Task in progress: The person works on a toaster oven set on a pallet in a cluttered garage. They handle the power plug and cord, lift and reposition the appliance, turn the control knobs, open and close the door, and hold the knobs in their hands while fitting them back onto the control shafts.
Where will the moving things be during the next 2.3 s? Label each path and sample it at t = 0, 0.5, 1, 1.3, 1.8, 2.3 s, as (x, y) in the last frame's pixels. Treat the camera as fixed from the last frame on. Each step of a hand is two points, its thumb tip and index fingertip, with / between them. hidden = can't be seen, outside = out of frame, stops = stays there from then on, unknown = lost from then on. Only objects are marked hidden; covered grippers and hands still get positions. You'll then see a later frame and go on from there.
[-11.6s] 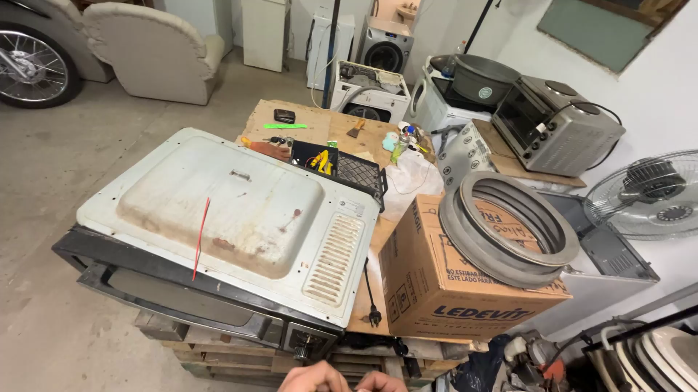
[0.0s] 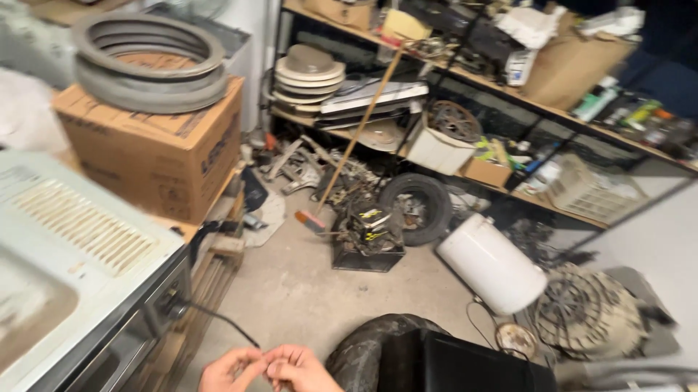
black power cord: (234, 326) (214, 308) (211, 296) (225, 300) (223, 299) (213, 296)
left hand: (260, 366)/(258, 355) (262, 327)/(260, 313) (249, 306)/(248, 294) (264, 314)/(267, 306) (264, 324)/(264, 321) (261, 317)/(262, 314)
right hand: (275, 364)/(268, 361) (278, 329)/(267, 321) (275, 313)/(265, 307) (277, 316)/(270, 310) (266, 328)/(269, 323) (271, 324)/(270, 319)

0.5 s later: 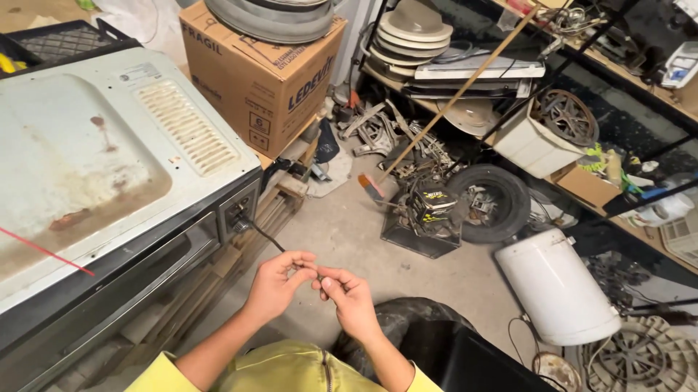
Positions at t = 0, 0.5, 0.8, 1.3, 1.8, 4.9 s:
white stained metal oven panel: (93, 174) (93, 174) (93, 174) (93, 174) (93, 174) (48, 55)
black power cord: (275, 243) (274, 232) (286, 239) (284, 237) (276, 233) (248, 171)
left hand: (312, 273)/(313, 260) (304, 251)/(305, 240) (316, 262)/(320, 257) (313, 272)/(314, 269) (311, 265)/(314, 263) outside
right hand: (325, 280)/(316, 270) (326, 265)/(318, 257) (326, 269)/(321, 262) (314, 277)/(318, 273) (319, 275)/(319, 270) (300, 54)/(296, 46)

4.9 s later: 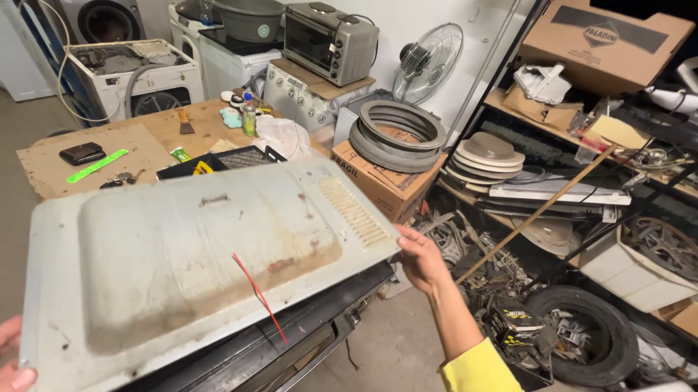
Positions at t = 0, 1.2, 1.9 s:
white stained metal oven panel: (207, 261) (385, 143) (369, 126)
left hand: (37, 364)/(20, 317) (261, 189)/(263, 163) (290, 182)/(277, 160)
right hand: (398, 238)/(390, 228) (502, 152)/(491, 142) (446, 123)/(433, 118)

